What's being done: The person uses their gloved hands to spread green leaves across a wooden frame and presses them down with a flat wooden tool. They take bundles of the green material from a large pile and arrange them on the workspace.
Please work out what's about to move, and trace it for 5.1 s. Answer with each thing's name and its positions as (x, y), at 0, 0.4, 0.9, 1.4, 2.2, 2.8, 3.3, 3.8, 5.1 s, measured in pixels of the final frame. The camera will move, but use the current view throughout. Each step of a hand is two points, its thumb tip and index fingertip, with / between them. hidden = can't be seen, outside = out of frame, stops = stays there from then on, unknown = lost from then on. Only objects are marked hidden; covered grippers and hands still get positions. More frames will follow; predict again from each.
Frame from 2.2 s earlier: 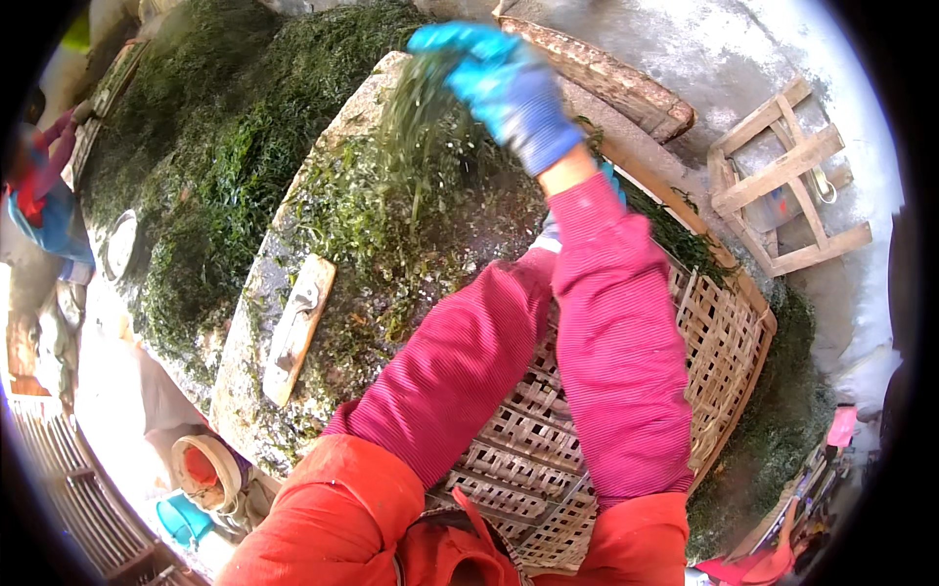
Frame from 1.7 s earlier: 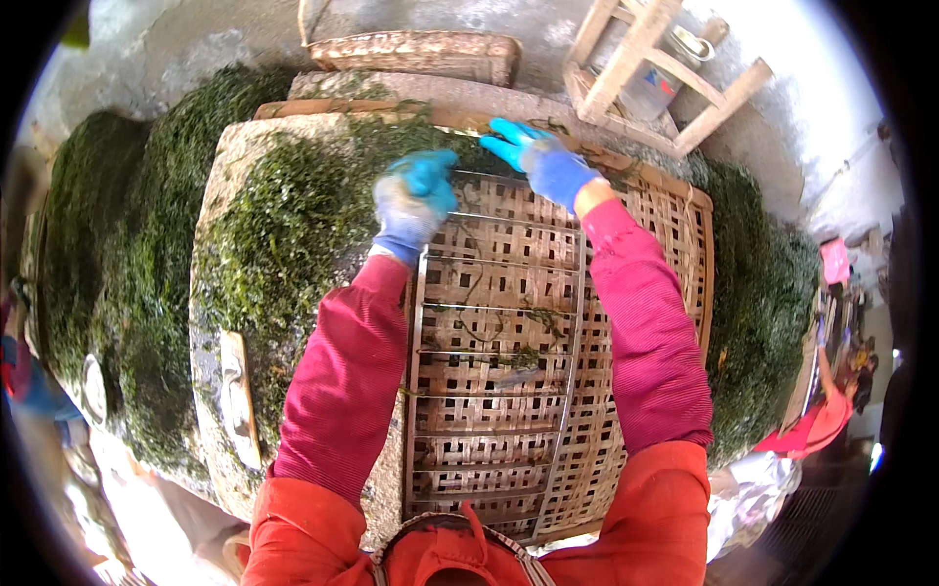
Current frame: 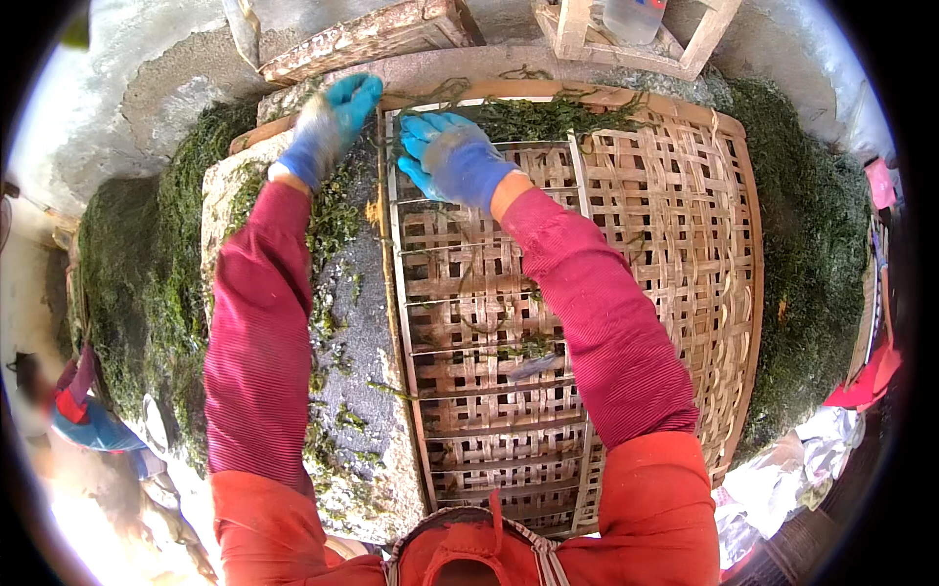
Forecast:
bundle of green leaves: (499, 122) (468, 126) (487, 125) (482, 128) (500, 125) (482, 118) (518, 106) (533, 122) (503, 122)
left hand: (367, 94)/(360, 79) (504, 163)/(498, 121) (461, 163)/(442, 130) (455, 165)/(440, 131) (329, 136)/(317, 115) (470, 155)/(455, 124) (464, 142)/(452, 112) (456, 164)/(443, 146) (482, 157)/(476, 126)
right hand: (395, 156)/(402, 128) (523, 65)/(518, 45) (520, 141)/(514, 113) (506, 108)/(515, 96) (428, 146)/(393, 123) (500, 136)/(493, 121) (311, 407)/(307, 424) (387, 140)/(370, 124) (535, 64)/(520, 48)

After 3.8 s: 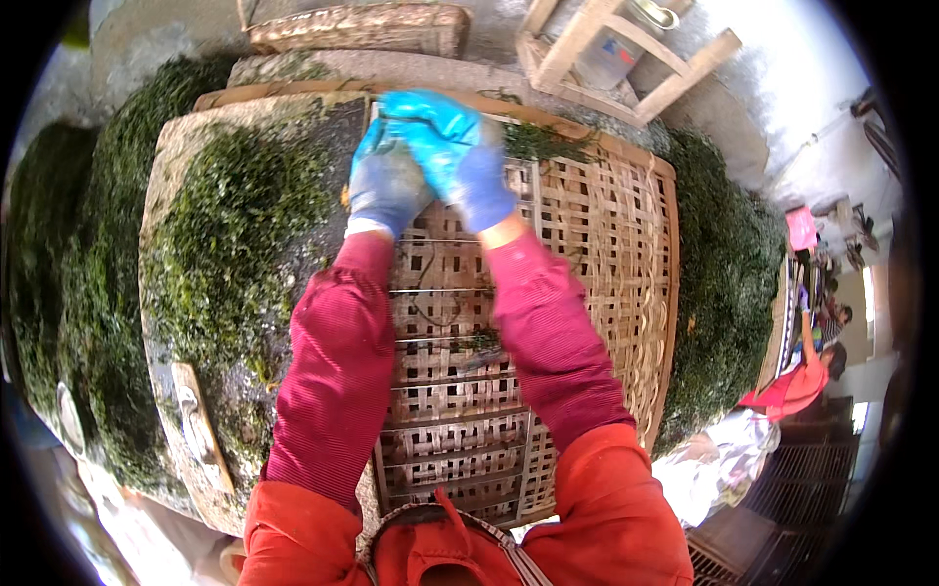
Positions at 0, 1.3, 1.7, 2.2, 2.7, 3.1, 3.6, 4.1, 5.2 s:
bundle of green leaves: (514, 142) (480, 135) (472, 135) (466, 135) (457, 135) (442, 132) stops
small tuft of green leaves: hidden hidden hidden hidden hidden hidden (143, 123) (458, 102) hidden
left hand: (427, 165)/(414, 145) (459, 162)/(456, 133) (423, 143)/(398, 88) (421, 150)/(422, 86) (440, 166)/(421, 123) (338, 145)/(319, 105) (130, 98)/(140, 70) (450, 90)/(438, 79) (411, 174)/(398, 134)
right hand: (398, 126)/(386, 106) (531, 93)/(522, 76) (545, 113)/(569, 119) (499, 148)/(513, 88) (484, 166)/(480, 145) (491, 157)/(489, 136) (488, 156)/(485, 133) (487, 157)/(518, 108) (474, 165)/(468, 140)

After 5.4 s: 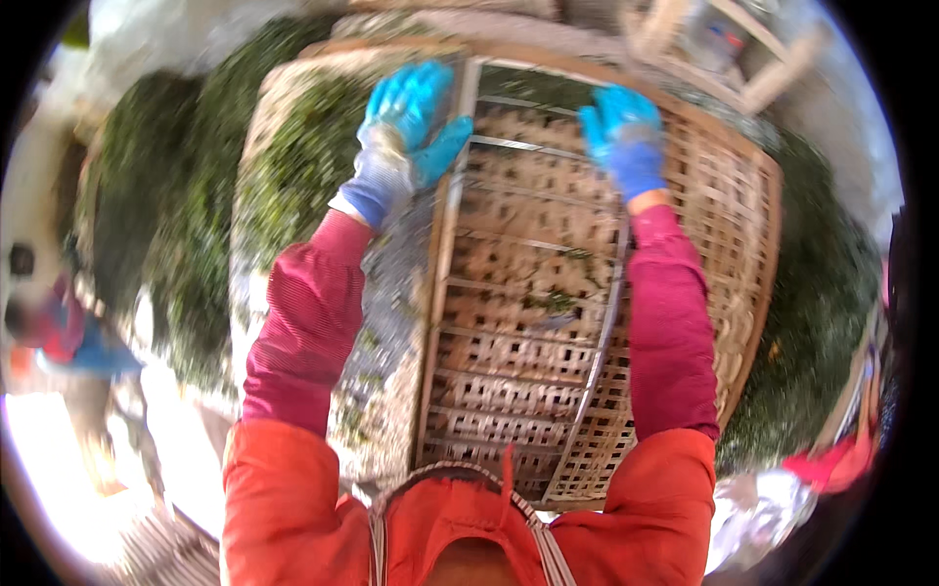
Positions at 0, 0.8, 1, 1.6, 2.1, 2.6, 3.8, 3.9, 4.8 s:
flat wooden press with metal handle: (272, 299) (377, 134) (530, 73) (546, 96) (554, 90) stops
bundle of green leaves: hidden hidden hidden hidden (238, 225) (163, 204) (116, 186) (85, 174) (36, 151)
left hand: (460, 128)/(441, 75) (325, 148)/(326, 126) (530, 69)/(539, 49) (530, 126)/(520, 91) (265, 261)/(254, 209) (154, 196)/(142, 174) (151, 238)/(150, 221) (113, 225)/(119, 195) (177, 268)/(151, 206)
right hand: (588, 112)/(600, 94) (584, 122)/(647, 86) (586, 119)/(643, 78) (607, 117)/(610, 93) (609, 310)/(626, 281) (358, 279)/(355, 240) (109, 134)/(109, 139) (71, 129)/(71, 134) (37, 138)/(48, 108)

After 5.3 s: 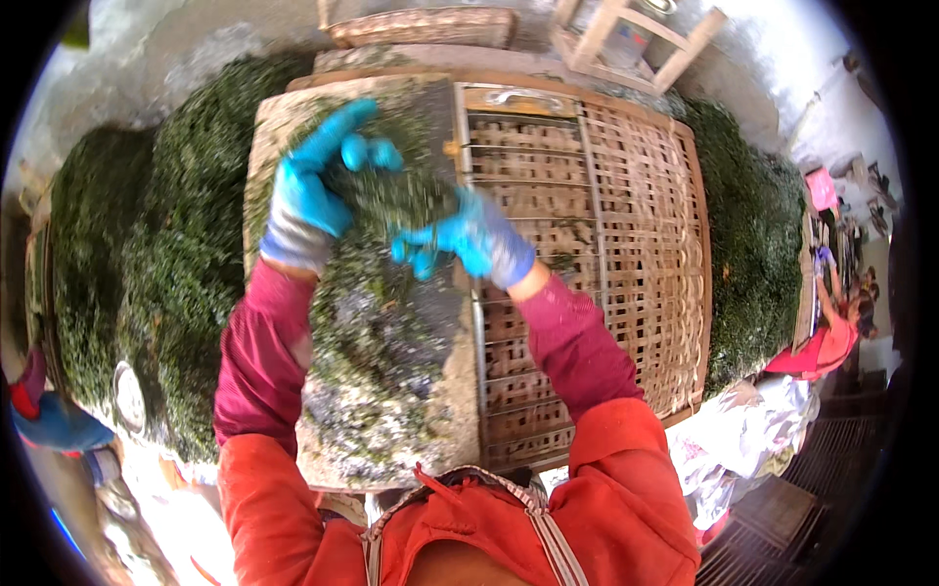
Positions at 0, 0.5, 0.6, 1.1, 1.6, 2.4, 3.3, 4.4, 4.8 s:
bundle of green leaves: (393, 195) (479, 133) (504, 136) (515, 138) (533, 134) stops
left hand: (344, 124)/(372, 109) (430, 100)/(394, 65) (485, 131)/(461, 88) (463, 157)/(479, 126) (451, 133)/(457, 119) (494, 154)/(485, 126) (476, 112)/(482, 77) (459, 125)/(448, 107) (320, 110)/(302, 75)
right hand: (409, 231)/(392, 206) (524, 144)/(521, 140) (537, 142)/(529, 132) (540, 157)/(536, 138) (318, 218)/(289, 224) (570, 137)/(559, 110) (468, 159)/(463, 143) (468, 145)/(465, 129) (503, 143)/(487, 119)

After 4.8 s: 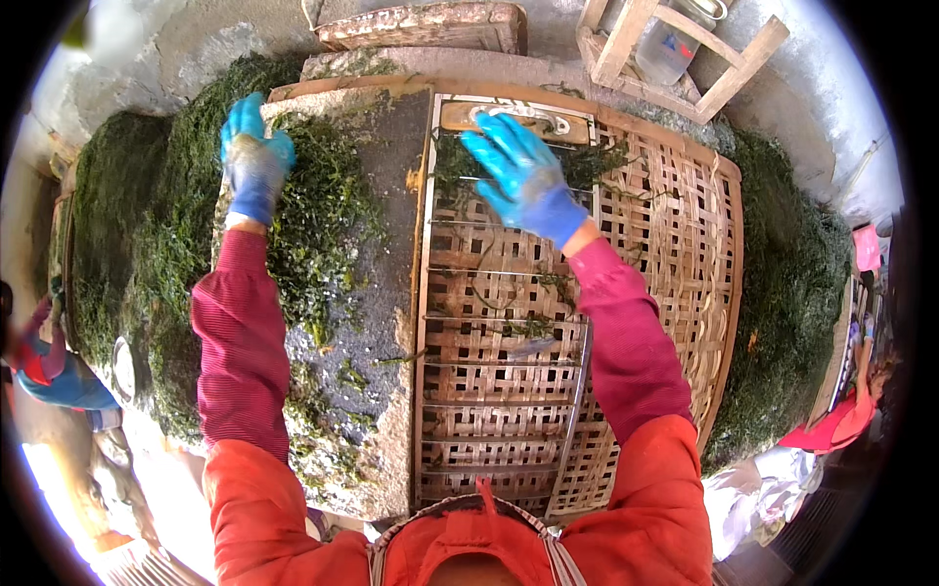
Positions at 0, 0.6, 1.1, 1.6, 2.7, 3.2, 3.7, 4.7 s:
bundle of green leaves: (514, 164) (542, 164) (532, 160) (537, 166) (527, 163) (506, 163) (531, 163) (504, 161)
left hand: (284, 131)/(266, 94) (455, 192)/(463, 155) (465, 195)/(478, 164) (441, 175)/(463, 150) (475, 189)/(478, 154) (580, 214)/(573, 173) (518, 190)/(515, 157) (463, 193)/(466, 158)
right hand: (484, 174)/(458, 146) (477, 194)/(469, 170) (508, 187)/(492, 161) (345, 242)/(306, 231) (578, 198)/(572, 169) (600, 183)/(595, 148) (570, 195)/(572, 180) (525, 167)/(540, 131)

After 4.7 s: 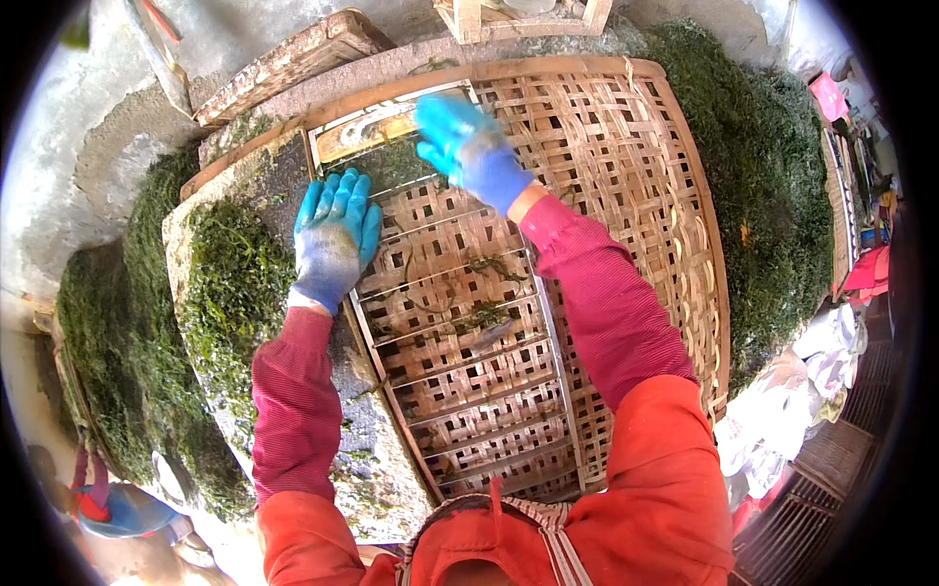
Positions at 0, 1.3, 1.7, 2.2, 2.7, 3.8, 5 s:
flat wooden press with metal handle: (389, 125) (389, 125) (371, 121) (366, 190) stops
bundle of green leaves: hidden hidden hidden hidden (195, 345) (161, 381) (70, 306)
left hand: (371, 212)/(362, 176) (358, 133)/(339, 108) (340, 130)/(343, 111) (323, 216)/(319, 182) (227, 365)/(207, 344) (139, 391)/(121, 385) (236, 429)/(239, 428)
right hand: (422, 159)/(423, 118) (450, 181)/(431, 156) (494, 82)/(493, 70) (453, 106)/(458, 77) (559, 372)/(559, 348) (181, 363)/(183, 345) unknown

